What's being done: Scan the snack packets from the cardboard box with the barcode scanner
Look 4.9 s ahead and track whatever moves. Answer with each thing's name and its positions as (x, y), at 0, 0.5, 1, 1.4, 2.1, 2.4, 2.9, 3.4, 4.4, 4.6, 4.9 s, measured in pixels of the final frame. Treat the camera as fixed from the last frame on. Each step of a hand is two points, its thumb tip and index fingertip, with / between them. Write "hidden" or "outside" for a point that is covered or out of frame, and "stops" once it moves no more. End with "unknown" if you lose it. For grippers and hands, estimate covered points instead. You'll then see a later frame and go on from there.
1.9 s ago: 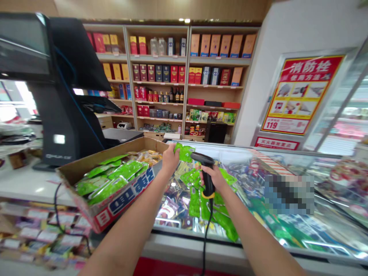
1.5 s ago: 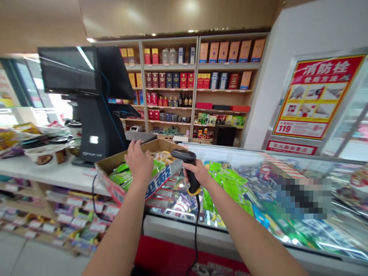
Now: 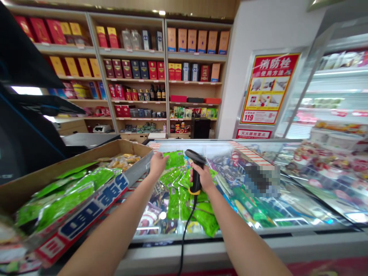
black and yellow barcode scanner: (196, 169) (195, 175) (194, 176) (194, 177) (139, 172) (147, 177) (191, 170) (191, 174) stops
green snack packet: (173, 159) (166, 165) (167, 166) (167, 166) (87, 170) hidden hidden hidden hidden hidden hidden
green snack packet: hidden hidden hidden hidden hidden hidden (177, 176) (177, 176) (165, 164) stops
left hand: (167, 156)/(166, 159) (159, 160)/(158, 162) (159, 160)/(158, 163) (158, 160)/(158, 162) (74, 159)/(64, 149) (105, 159)/(102, 148) (174, 174)/(169, 175) (171, 174)/(169, 175) (153, 159)/(153, 161) stops
right hand: (192, 164)/(191, 168) (188, 170)/(188, 173) (188, 171)/(189, 175) (186, 172)/(187, 174) (128, 172)/(133, 174) (137, 177)/(141, 179) (186, 166)/(186, 168) (184, 170)/(185, 174) (184, 172)/(184, 175) stops

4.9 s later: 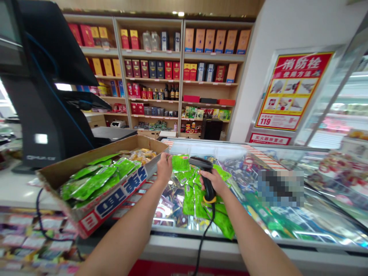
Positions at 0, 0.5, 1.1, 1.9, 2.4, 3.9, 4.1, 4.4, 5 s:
black and yellow barcode scanner: (206, 176) (205, 176) (173, 169) (201, 170) (203, 173) (200, 179) (199, 176) (183, 167) (186, 174)
green snack packet: hidden hidden hidden (184, 174) (180, 165) (178, 160) (176, 158) (143, 144) hidden
left hand: (170, 156)/(170, 157) (169, 157)/(170, 158) (110, 153)/(101, 140) (183, 176)/(176, 172) (175, 162)/(173, 164) (170, 157)/(170, 160) (167, 156)/(168, 158) (129, 144)/(127, 142) (164, 158)/(164, 149)
right hand: (200, 172)/(200, 176) (199, 172)/(199, 175) (165, 166)/(166, 170) (196, 164)/(197, 169) (196, 169)/(196, 172) (191, 176)/(193, 178) (192, 171)/(192, 174) (175, 164)/(176, 168) (179, 169)/(180, 173)

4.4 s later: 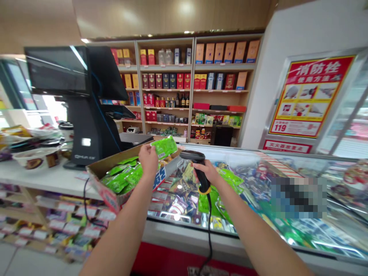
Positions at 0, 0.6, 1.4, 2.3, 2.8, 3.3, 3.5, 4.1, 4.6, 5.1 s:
black and yellow barcode scanner: (199, 168) (202, 174) (228, 176) (227, 178) (227, 179) (215, 173) (193, 170) (202, 178) (240, 177) (226, 173)
green snack packet: hidden hidden (208, 172) (198, 167) (198, 167) (189, 160) (159, 153) (132, 176) stops
pile of green snack packets: (220, 194) (220, 194) (220, 194) (220, 194) (220, 194) (220, 194) (220, 194) (220, 194) (218, 193) (205, 185)
left hand: (153, 147)/(152, 145) (181, 160)/(182, 152) (207, 169)/(201, 170) (194, 160)/(193, 161) (194, 160)/(194, 162) (183, 154)/(183, 155) (150, 149)/(149, 149) (179, 167)/(179, 159) (253, 229)/(252, 209) (215, 187)/(216, 181)
right hand: (192, 165)/(193, 169) (196, 170)/(197, 173) (224, 170)/(222, 172) (221, 174)/(221, 179) (221, 174)/(219, 177) (209, 169)/(207, 171) (187, 168)/(186, 170) (197, 173)/(195, 175) (234, 170)/(232, 172) (220, 166)/(219, 169)

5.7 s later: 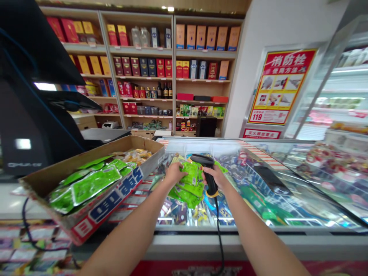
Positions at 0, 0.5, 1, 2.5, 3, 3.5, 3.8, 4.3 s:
black and yellow barcode scanner: (208, 172) (208, 172) (208, 173) (209, 170) (198, 167) (170, 168) (190, 167) (205, 170)
green snack packet: (186, 169) (186, 171) (189, 170) (182, 154) (164, 146) (88, 178) hidden hidden
left hand: (185, 173)/(182, 168) (185, 174)/(183, 173) (190, 175)/(185, 161) (179, 159)/(172, 159) (161, 150)/(156, 154) (105, 156)/(102, 159) (173, 162)/(170, 161) (187, 191)/(186, 177)
right hand: (202, 168)/(201, 170) (201, 168)/(200, 171) (201, 169)/(201, 170) (204, 166)/(203, 169) (190, 163)/(190, 166) (161, 165)/(162, 167) (182, 163)/(182, 165) (200, 164)/(199, 166)

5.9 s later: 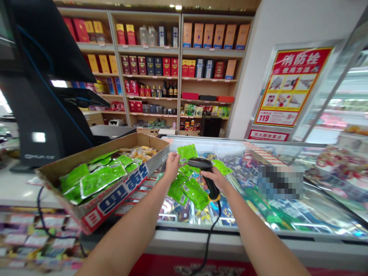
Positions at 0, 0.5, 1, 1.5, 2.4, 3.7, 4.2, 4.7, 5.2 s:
black and yellow barcode scanner: (207, 175) (203, 172) (165, 167) (196, 167) (210, 168) (205, 173) (199, 171) (160, 169) (199, 168)
pile of green snack packets: (189, 189) (189, 189) (189, 189) (189, 189) (190, 178) (180, 183) stops
green snack packet: (187, 153) (177, 149) hidden hidden hidden hidden hidden hidden hidden
green snack packet: hidden hidden hidden hidden (202, 191) (187, 152) (174, 146) hidden hidden
left hand: (182, 153)/(177, 156) (170, 149)/(167, 152) unknown
right hand: (200, 172)/(201, 175) (197, 168)/(196, 170) (157, 165)/(159, 167) (189, 164)/(189, 166) (207, 163)/(204, 164) (198, 170)/(198, 172) (192, 166)/(192, 169) (150, 167)/(154, 171) (192, 163)/(192, 165)

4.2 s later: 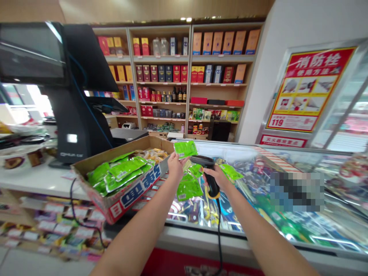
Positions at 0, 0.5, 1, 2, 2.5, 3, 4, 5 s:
black and yellow barcode scanner: (209, 173) (174, 170) (209, 170) (212, 182) (212, 182) (211, 178) (196, 173) (214, 179)
green snack packet: hidden hidden (193, 185) (193, 163) (192, 164) (189, 162) hidden hidden
green snack packet: hidden hidden hidden (184, 184) (184, 184) (184, 184) (184, 184) (186, 177)
right hand: (203, 169)/(202, 172) (165, 167)/(168, 171) (203, 166)/(202, 168) (204, 182)/(210, 188) (204, 182)/(209, 187) (205, 177)/(206, 179) (189, 171)/(191, 173) (207, 178)/(209, 180)

